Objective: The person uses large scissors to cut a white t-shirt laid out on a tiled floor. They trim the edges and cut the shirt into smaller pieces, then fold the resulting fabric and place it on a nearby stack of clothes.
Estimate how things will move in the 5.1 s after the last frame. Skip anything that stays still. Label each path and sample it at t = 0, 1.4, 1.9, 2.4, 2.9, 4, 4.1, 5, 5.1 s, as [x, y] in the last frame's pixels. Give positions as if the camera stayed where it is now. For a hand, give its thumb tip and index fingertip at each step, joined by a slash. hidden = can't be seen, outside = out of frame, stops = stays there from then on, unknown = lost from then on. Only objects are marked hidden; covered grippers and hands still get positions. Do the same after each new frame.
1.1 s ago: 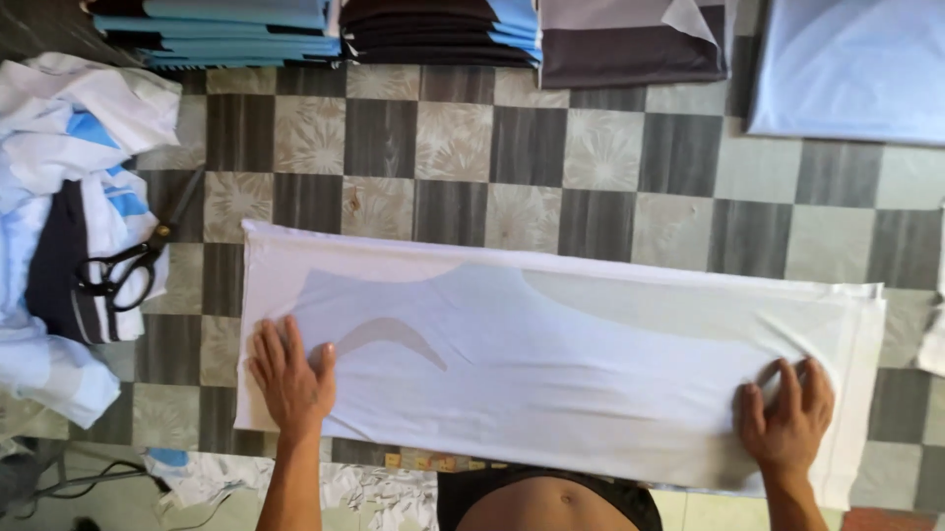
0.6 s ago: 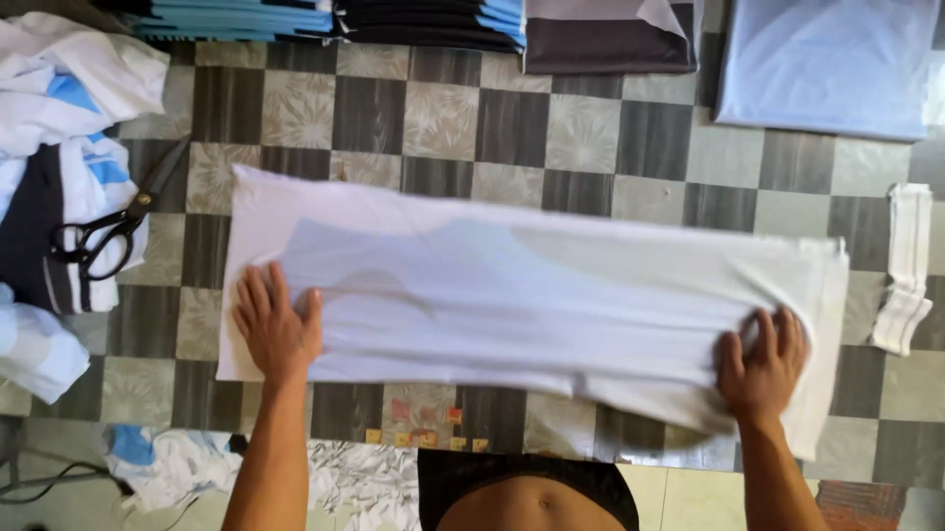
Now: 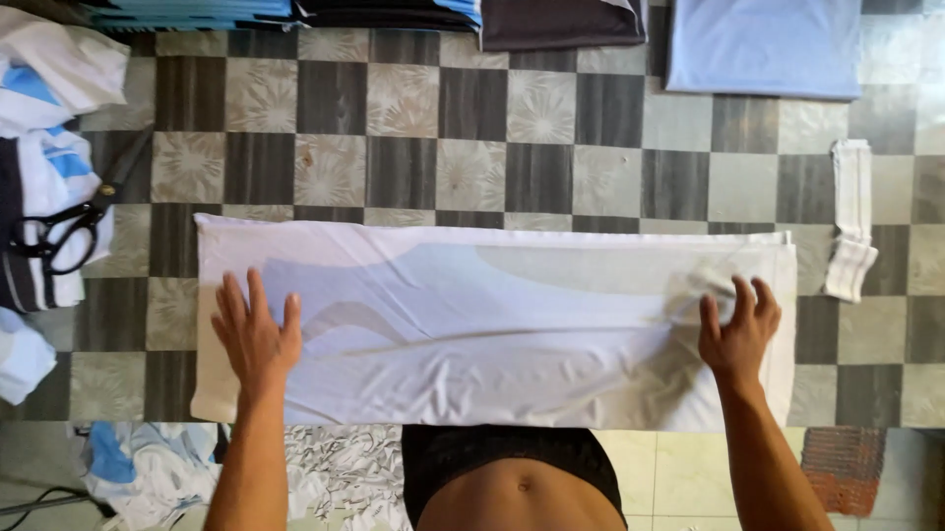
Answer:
folded white printed t-shirt fabric: [495, 324] [454, 306] [463, 305] [465, 317] [489, 289] stops
large black scissors: [89, 209] [89, 209] [89, 209] [89, 209] [89, 209] [89, 209] [89, 209] [331, 383] [337, 403]
right hand: [707, 300]/[735, 277] [770, 248]/[777, 245] [767, 255]/[773, 252] [772, 241]/[778, 231] [720, 236]/[750, 211] [678, 306]/[703, 292] [626, 320]/[645, 307] [354, 427]/[335, 414] [362, 453]/[336, 436]

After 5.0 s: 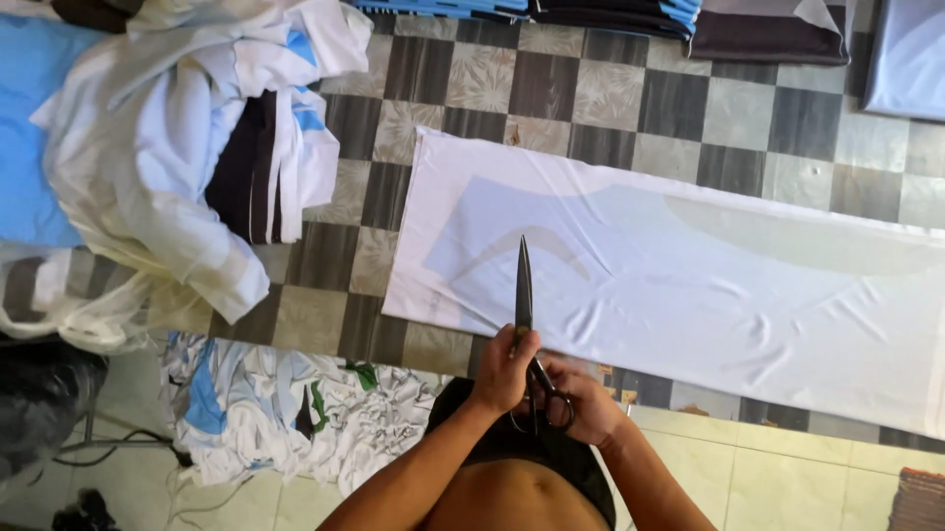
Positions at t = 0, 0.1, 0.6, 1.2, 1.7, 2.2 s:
folded white printed t-shirt fabric: [687, 280] [687, 280] [687, 280] [665, 279] stops
large black scissors: [529, 347] [531, 366] [520, 386] [525, 396] [525, 401] [545, 369]
left hand: [534, 334]/[529, 349] [533, 356]/[534, 373] [450, 309]/[449, 308] [435, 140]/[432, 142] [433, 137]/[433, 140] [451, 138]/[446, 142]
right hand: [553, 391]/[531, 376] [555, 418]/[527, 398] [523, 435]/[515, 427] [507, 440]/[512, 440] [508, 439]/[515, 438] [527, 405]/[536, 419]

